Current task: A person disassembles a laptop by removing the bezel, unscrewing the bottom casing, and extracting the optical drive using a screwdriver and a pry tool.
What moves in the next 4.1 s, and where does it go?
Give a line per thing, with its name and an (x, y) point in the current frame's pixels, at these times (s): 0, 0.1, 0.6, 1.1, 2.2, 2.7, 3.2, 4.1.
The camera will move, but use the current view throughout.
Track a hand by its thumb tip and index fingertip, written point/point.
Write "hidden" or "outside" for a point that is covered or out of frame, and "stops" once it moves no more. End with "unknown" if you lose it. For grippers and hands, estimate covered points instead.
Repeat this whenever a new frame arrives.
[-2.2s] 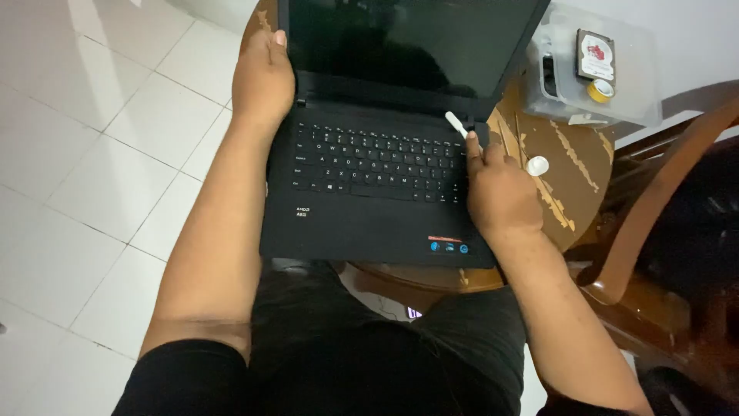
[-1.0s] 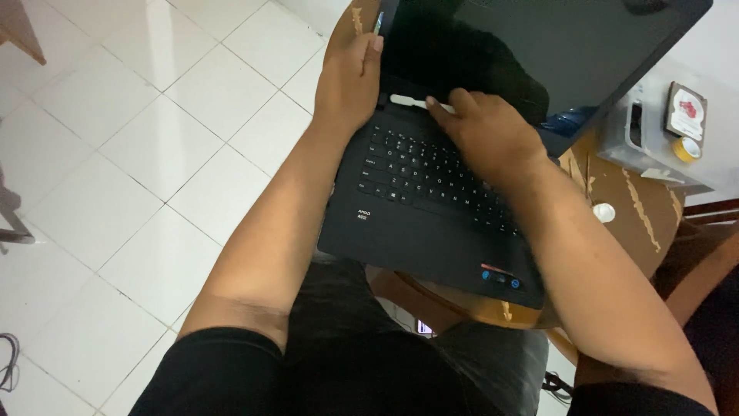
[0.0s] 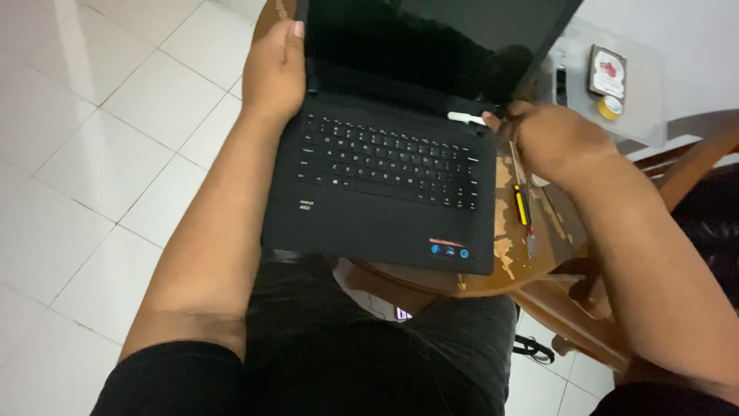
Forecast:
black Lenovo laptop: (395, 129) (394, 130) (394, 129) (393, 125) (393, 123) (391, 122) (388, 122) (385, 114)
white toothbrush: (483, 121) (503, 124) (510, 128) (528, 44) (431, 45) (444, 36) (433, 30) (388, 20)
left hand: (293, 24)/(305, 49) (294, 26)/(300, 49) (292, 24)/(296, 55) (290, 26)/(305, 29) (289, 23)/(298, 52) (291, 21)/(301, 56) (291, 24)/(297, 54) (289, 24)/(302, 43)
right hand: (489, 119)/(502, 121) (519, 128)/(528, 123) (539, 153)/(525, 147) (520, 117)/(536, 42) (460, 106)/(438, 44) (468, 101)/(454, 35) (444, 102)/(443, 31) (410, 89)/(392, 18)

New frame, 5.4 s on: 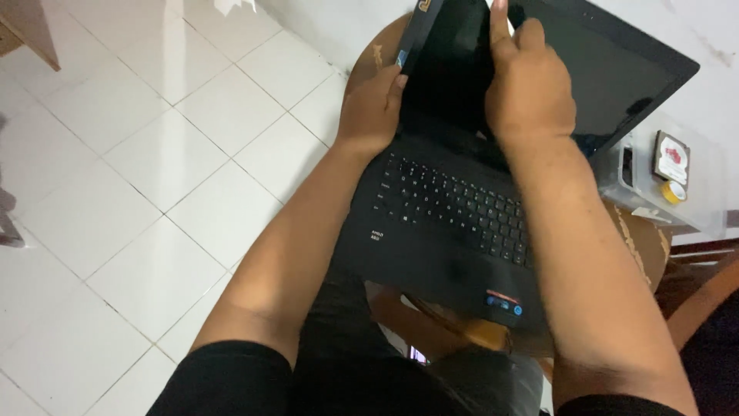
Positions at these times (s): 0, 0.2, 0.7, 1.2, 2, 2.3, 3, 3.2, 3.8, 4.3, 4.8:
black Lenovo laptop: (476, 173) (476, 167) (474, 167) (472, 168) (471, 164) (471, 169) (470, 172) (467, 173) (468, 170) (460, 173) (452, 169)
white toothbrush: (508, 23) (511, 3) (456, 19) (517, 6) outside (556, 20) (605, 31) (665, 73) (682, 117) (619, 151) (547, 293)
left hand: (401, 75)/(406, 94) (401, 73)/(398, 101) (403, 73)/(401, 97) (400, 72)/(400, 97) (399, 70)/(394, 100) (400, 69)/(405, 89) (401, 74)/(402, 90) (400, 75)/(402, 78) (399, 72)/(396, 90) (388, 71)/(395, 84) (391, 64)/(395, 63)
right hand: (513, 69)/(500, 1) (523, 60)/outside (490, 67)/(459, 14) (539, 65)/outside (542, 38)/outside (587, 69)/(562, 10) (633, 87)/(612, 22) (680, 131)/(670, 69) (697, 133)/(685, 149) (621, 186)/(610, 175) (542, 317)/(546, 295)

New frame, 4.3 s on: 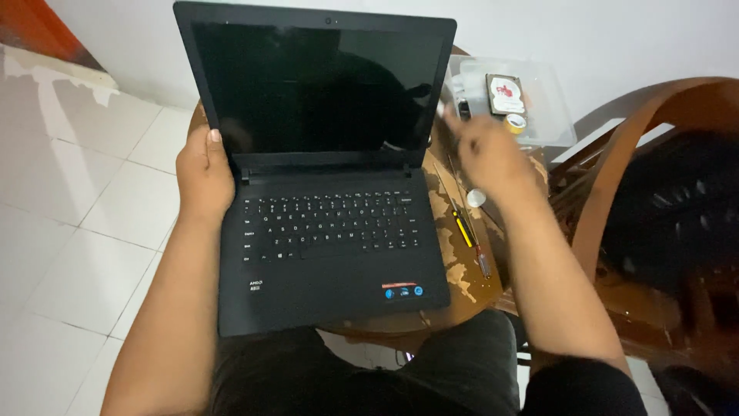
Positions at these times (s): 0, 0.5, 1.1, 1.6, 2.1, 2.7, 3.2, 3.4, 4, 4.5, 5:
black Lenovo laptop: (328, 187) (324, 186) (344, 196) (349, 248) (345, 248) (343, 245) (342, 242) (338, 241) (322, 251) (309, 247) (308, 256)
white toothbrush: (443, 113) (434, 266) (423, 277) (464, 297) (461, 303) (445, 313) (444, 309) (446, 306) (386, 281) (256, 315) (302, 182)
left hand: (205, 131)/(225, 137) (204, 124)/(215, 118) (154, 1)/(196, 22) (177, 234)/(179, 231) (236, 337)/(248, 321) (238, 336)/(259, 322) (292, 344)/(276, 331) (339, 351)/(328, 325) (330, 342)/(332, 316) (331, 346)/(319, 315) (312, 349)/(324, 317)
right hand: (459, 142)/(448, 136) (437, 290)/(435, 268) (431, 290)/(426, 261) (456, 306)/(452, 281) (454, 305)/(454, 278) (444, 310)/(438, 288) (445, 308)/(437, 287) (448, 312)/(436, 286) (416, 297)/(399, 280) (281, 303)/(267, 311) (327, 187)/(314, 179)

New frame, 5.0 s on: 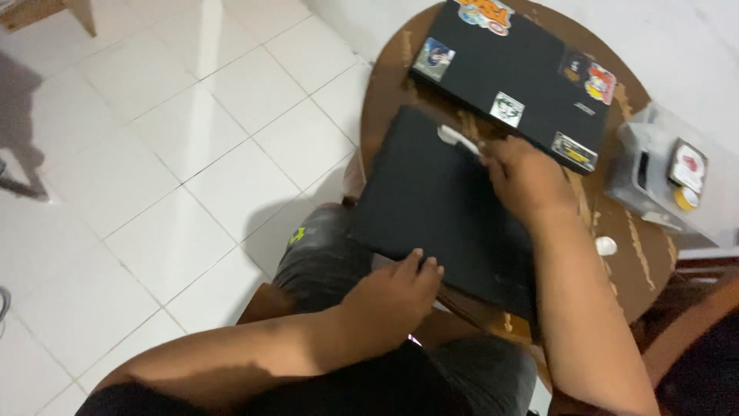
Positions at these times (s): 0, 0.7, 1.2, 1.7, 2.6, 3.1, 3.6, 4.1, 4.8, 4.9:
black Lenovo laptop: (456, 210) (464, 212) (475, 202) (499, 224) (462, 233) (463, 233) (463, 221) (470, 212) (460, 212) (455, 209)
white toothbrush: (468, 144) (567, 232) (604, 234) (687, 332) (538, 331) (540, 336) hidden hidden (538, 372) (527, 383)
left hand: (417, 289)/(441, 269) (403, 167)/(375, 169) (397, 169)/(388, 170) (403, 204)/(375, 169) (381, 179)/(378, 165) (375, 171)/(379, 159) (391, 186)/(389, 156) (382, 246)/(379, 162) (380, 251)/(364, 179) (373, 251)/(360, 181)
right hand: (492, 161)/(480, 147) (549, 244)/(557, 229) (575, 237)/(564, 239) (609, 290)/(616, 285) (561, 294)/(565, 266) (555, 299)/(574, 278) (548, 295)/(569, 268) (550, 284)/(562, 265) (538, 337)/(542, 316) (513, 350)/(532, 319)

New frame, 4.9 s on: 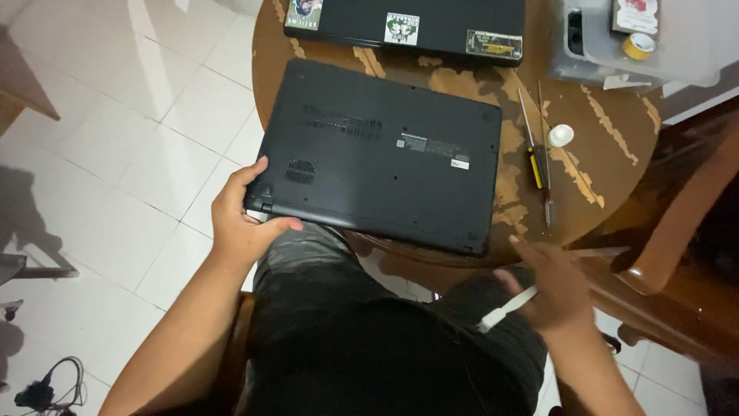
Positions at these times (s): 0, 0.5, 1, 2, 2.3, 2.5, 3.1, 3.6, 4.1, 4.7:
white toothbrush: (514, 304) (495, 294) (496, 279) (435, 208) (587, 162) (599, 145) (578, 137) stops
left hand: (304, 226)/(264, 162) (309, 234)/(263, 184) (318, 225)/(280, 157) (374, 239)/(383, 215) (388, 234)/(382, 212) (388, 234)/(384, 213) (396, 239)/(399, 192) (396, 237)/(399, 189) (396, 236)/(396, 194) (403, 222)/(395, 196)
right hand: (496, 275)/(512, 238) (492, 268)/(501, 245) (497, 281)/(509, 245) (475, 236)/(449, 215) (601, 217)/(600, 178) (607, 187)/(610, 156) (490, 207)/(500, 182) (495, 211)/(495, 182) (502, 212)/(502, 191) (510, 236)/(510, 225)

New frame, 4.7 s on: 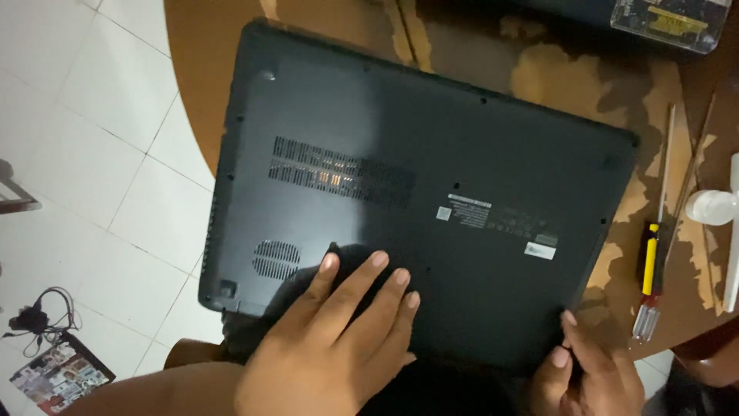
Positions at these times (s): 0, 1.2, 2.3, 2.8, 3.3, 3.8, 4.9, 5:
yellow and black screwdriver: (654, 240) (714, 250) (517, 394) (477, 401) (488, 307) (494, 303) (516, 355) (508, 357)
left hand: (419, 352)/(413, 307) (406, 354)/(416, 299) (395, 362)/(412, 315) (414, 342)/(458, 279) (426, 299)/(437, 313) (440, 309)/(461, 306) (457, 336)/(456, 321) (462, 345)/(444, 341)
right hand: (569, 345)/(570, 314) (712, 266)/outside (518, 414)/outside outside/(510, 398) (483, 354)/(536, 378) (476, 373)/(529, 282) outside/(532, 408) outside/(566, 415)

